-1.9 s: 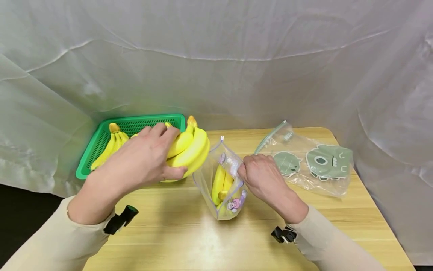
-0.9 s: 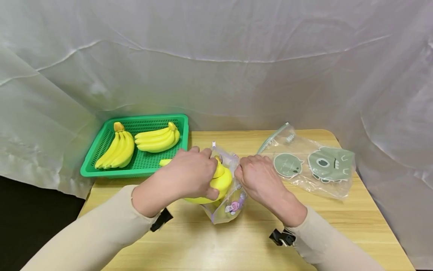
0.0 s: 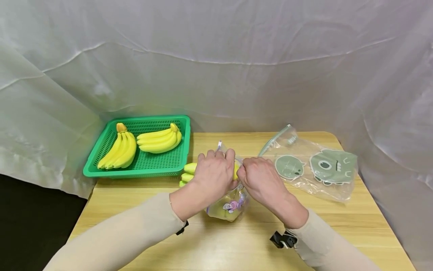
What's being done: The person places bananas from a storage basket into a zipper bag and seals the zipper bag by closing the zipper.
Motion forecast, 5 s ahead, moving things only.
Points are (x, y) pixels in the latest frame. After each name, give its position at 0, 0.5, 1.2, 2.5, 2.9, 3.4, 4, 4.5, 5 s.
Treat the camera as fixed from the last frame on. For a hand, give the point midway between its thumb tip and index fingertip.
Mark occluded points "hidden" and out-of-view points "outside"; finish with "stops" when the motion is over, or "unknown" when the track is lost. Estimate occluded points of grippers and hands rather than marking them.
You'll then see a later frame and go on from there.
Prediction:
yellow banana bunch: (206, 176) (216, 176) (236, 180) (235, 173) (236, 176) (234, 176) (233, 177) (235, 179) (238, 191)
purple zipper bag with pink cartoon print: (225, 193) (227, 194) (231, 189) (240, 173) (238, 176) (236, 175) (236, 174) (236, 173) (238, 187)
yellow banana bunch: (223, 209) (223, 209) (223, 209) (240, 197) (241, 200) (239, 199) (240, 197) (242, 194) (246, 204)
left hand: (233, 173) (235, 173) (237, 167) (220, 163) (219, 162) (221, 133) (215, 137) (199, 150) (196, 170)
right hand: (248, 173) (252, 171) (257, 166) (263, 146) (255, 148) (253, 151) (268, 191) (282, 168) (282, 168)

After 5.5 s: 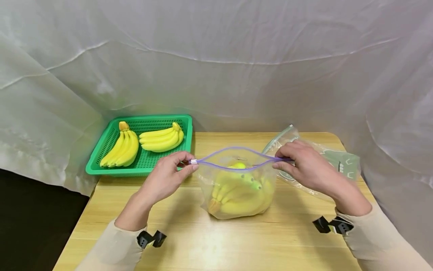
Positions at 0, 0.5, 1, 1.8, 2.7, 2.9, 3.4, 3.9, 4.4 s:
yellow banana bunch: (238, 190) (240, 190) (238, 188) (244, 188) (240, 197) (240, 199) (241, 200) (240, 199) (234, 193)
left hand: (198, 167) (199, 167) (207, 168) (204, 164) (212, 167) (212, 169) (212, 172) (212, 168) (202, 162)
right hand: (275, 165) (281, 165) (255, 158) (269, 164) (211, 167) (211, 168) (218, 169) (218, 169) (234, 165)

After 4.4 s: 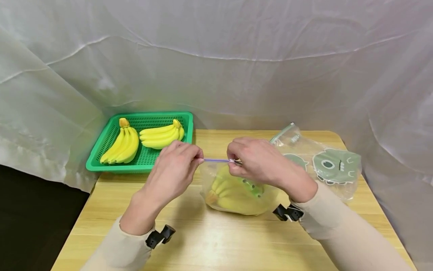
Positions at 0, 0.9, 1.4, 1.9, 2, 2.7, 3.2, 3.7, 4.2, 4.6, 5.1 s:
yellow banana bunch: (235, 191) (233, 193) (233, 190) (232, 189) (231, 189) (229, 189) (225, 187) (225, 169) (226, 186) (223, 201) (220, 206)
purple zipper bag with pink cartoon print: (239, 184) (233, 186) (232, 186) (230, 186) (228, 186) (227, 185) (224, 184) (224, 165) (224, 183) (223, 203) (220, 204)
yellow banana bunch: (246, 204) (243, 203) (244, 202) (242, 201) (242, 201) (241, 200) (236, 200) (234, 178) (236, 176) (239, 189) (238, 192)
left hand: (203, 160) (199, 164) (195, 164) (192, 163) (192, 163) (187, 163) (181, 162) (183, 147) (182, 204) (187, 223) (238, 190)
right hand: (235, 163) (233, 162) (241, 160) (252, 160) (253, 160) (265, 160) (271, 159) (270, 146) (270, 197) (257, 227) (256, 228)

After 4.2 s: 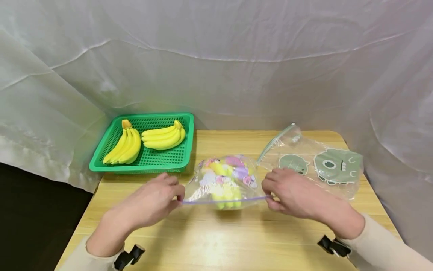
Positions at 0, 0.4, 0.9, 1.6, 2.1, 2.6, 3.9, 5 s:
yellow banana bunch: (225, 185) (223, 201) (220, 206) (178, 222) (127, 216) (118, 215) (113, 217) (113, 217)
purple zipper bag with pink cartoon print: (223, 182) (223, 203) (220, 205) (174, 226) (126, 220) (117, 218) stops
clear zipper bag with green monster print: (313, 164) (313, 164) (313, 164) (313, 164) (313, 164) (314, 163) (293, 163) (288, 174)
yellow banana bunch: (235, 175) (239, 190) (239, 193) (196, 214) (144, 205) (139, 197) (137, 202) (137, 202)
left hand: (182, 203) (187, 222) (237, 190) (192, 208) (139, 199) (155, 210) (228, 188) (235, 195)
right hand: (269, 197) (256, 226) (256, 228) (271, 201) (277, 190) (286, 181) (259, 188) (252, 180)

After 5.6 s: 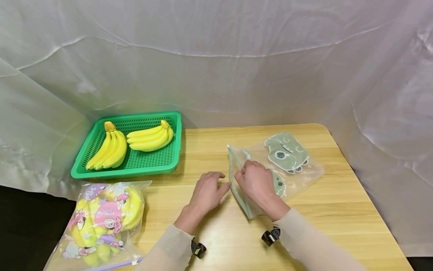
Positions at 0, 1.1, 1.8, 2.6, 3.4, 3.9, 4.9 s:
clear zipper bag with green monster print: (273, 170) (242, 167) (234, 167) (231, 169) stops
left hand: (228, 180) (206, 154) (205, 167) (216, 142) (207, 144) (212, 149) (196, 167)
right hand: (244, 174) (284, 158) (277, 158) (256, 157) (258, 152) (260, 150) (277, 155)

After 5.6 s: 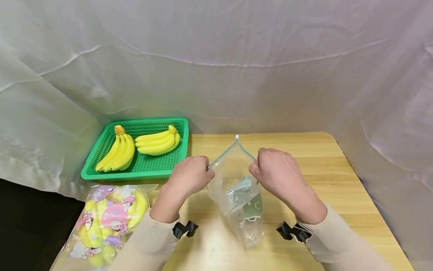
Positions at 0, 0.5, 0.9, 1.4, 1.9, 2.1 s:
left hand: (210, 173) (207, 163) (203, 162) (205, 162) (189, 148) (173, 143)

